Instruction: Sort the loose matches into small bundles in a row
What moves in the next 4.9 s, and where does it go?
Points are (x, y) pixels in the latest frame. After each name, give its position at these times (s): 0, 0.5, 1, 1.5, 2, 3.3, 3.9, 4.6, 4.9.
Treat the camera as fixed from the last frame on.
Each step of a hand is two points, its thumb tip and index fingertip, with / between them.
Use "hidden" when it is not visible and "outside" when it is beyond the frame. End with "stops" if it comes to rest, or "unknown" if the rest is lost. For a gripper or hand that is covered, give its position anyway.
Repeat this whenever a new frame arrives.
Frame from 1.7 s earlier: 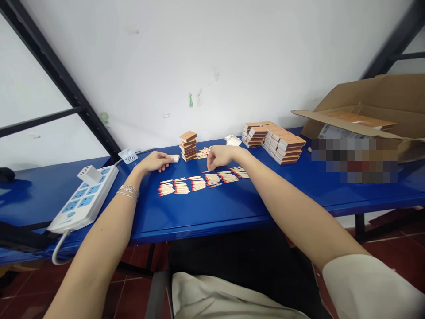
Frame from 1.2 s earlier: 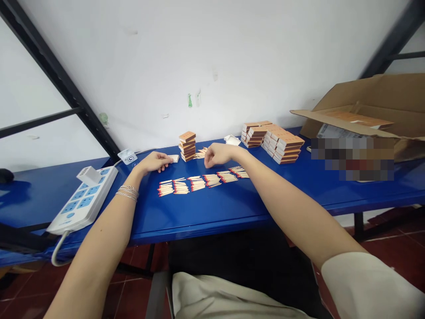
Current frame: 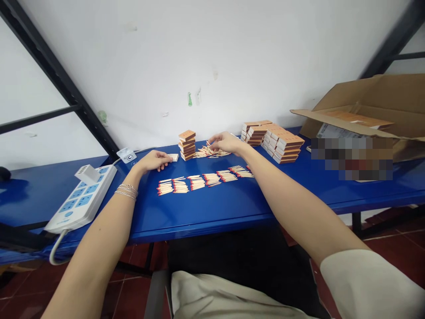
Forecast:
red-tipped wooden match: (209, 144) (217, 162) (223, 168) (232, 164) (234, 167) stops
right hand: (211, 148)/(208, 146) (219, 164)/(218, 163) (226, 170)/(223, 171) (232, 160)/(228, 159) (236, 167)/(233, 167) (226, 155)/(226, 156) (231, 155)/(228, 155) (230, 160)/(230, 158) (230, 155)/(229, 155)

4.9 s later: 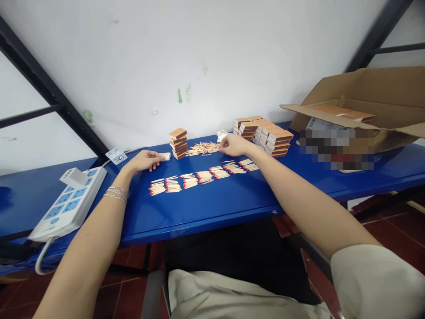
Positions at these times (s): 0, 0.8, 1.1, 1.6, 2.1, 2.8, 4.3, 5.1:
red-tipped wooden match: (220, 150) (239, 159) (241, 160) hidden hidden hidden hidden hidden
red-tipped wooden match: hidden hidden hidden hidden (206, 154) (163, 174) hidden hidden
red-tipped wooden match: hidden hidden hidden hidden hidden hidden (184, 165) (173, 178)
right hand: (222, 153)/(221, 152) (239, 159)/(242, 153) (237, 162)/(244, 156) (229, 162)/(227, 162) (211, 155)/(209, 157) (174, 173)/(171, 176) (187, 161)/(185, 163) (182, 175)/(177, 176)

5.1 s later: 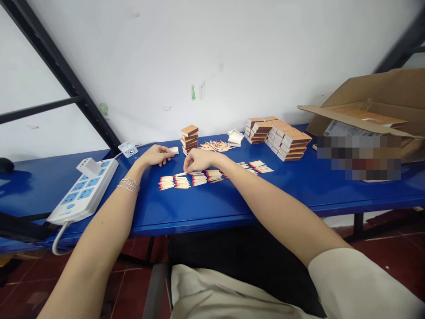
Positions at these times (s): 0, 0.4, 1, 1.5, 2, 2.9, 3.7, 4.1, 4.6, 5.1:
red-tipped wooden match: hidden hidden (204, 149) (193, 166) (196, 171) stops
red-tipped wooden match: hidden hidden hidden hidden hidden hidden (203, 147) (207, 145) (210, 151) (205, 165)
right hand: (191, 172)/(185, 172) (215, 149)/(212, 147) (208, 149)/(204, 150) (196, 162)/(192, 162) (201, 169)/(196, 170) (192, 162)/(190, 163) (210, 153)/(208, 154) (212, 148)/(206, 146) (209, 160)/(209, 157) (212, 163)/(207, 164)

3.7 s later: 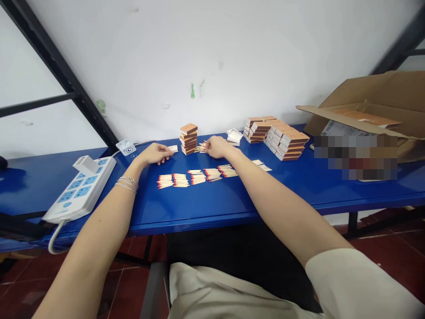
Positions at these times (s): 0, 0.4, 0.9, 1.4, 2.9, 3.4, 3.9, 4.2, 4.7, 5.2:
red-tipped wooden match: (202, 146) (206, 143) (209, 150) (204, 164) hidden hidden hidden hidden hidden hidden
red-tipped wooden match: hidden hidden hidden hidden (220, 147) (218, 148) (219, 162) (223, 164) hidden hidden
right hand: (209, 152)/(206, 153) (211, 146)/(205, 145) (208, 159)/(208, 156) (211, 162)/(206, 163) (224, 149)/(220, 149) (221, 151)/(218, 149) (222, 166)/(217, 163) (229, 153)/(225, 150) (225, 151)/(223, 151) (233, 147)/(227, 144)

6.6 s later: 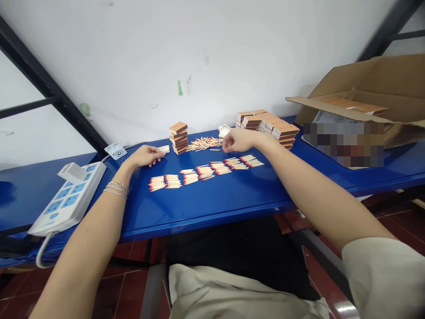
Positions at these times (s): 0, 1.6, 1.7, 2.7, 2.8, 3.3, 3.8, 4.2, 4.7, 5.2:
red-tipped wooden match: hidden hidden hidden (220, 146) (220, 146) (218, 148) (211, 145) (190, 152) (162, 169) (156, 175)
left hand: (169, 157)/(163, 159) (170, 157)/(163, 159) (169, 156)/(163, 159) (170, 157)/(163, 159) (170, 157)/(163, 159) (170, 157)/(163, 159) (182, 150)/(177, 152) (190, 154)/(190, 154) (159, 171)/(161, 171) (154, 175)/(157, 176)

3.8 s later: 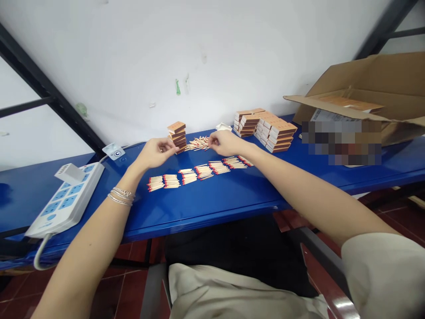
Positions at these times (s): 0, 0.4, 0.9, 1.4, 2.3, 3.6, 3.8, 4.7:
red-tipped wooden match: (210, 144) (188, 151) (161, 169) (155, 175) hidden hidden hidden hidden
red-tipped wooden match: hidden hidden hidden hidden (221, 144) (174, 165) (174, 170) hidden
left hand: (180, 150)/(176, 152) (189, 154)/(189, 153) (158, 171)/(160, 170) (153, 175)/(156, 175) (157, 168)/(159, 169) (171, 166)/(172, 167) (170, 170)/(173, 172) (172, 167)/(174, 167)
right hand: (213, 147)/(209, 149) (192, 154)/(189, 153) (199, 143)/(199, 143) (220, 131)/(220, 131) (224, 146)/(223, 146) (204, 145)/(204, 144) (206, 146)/(205, 146) (223, 145)/(222, 146)

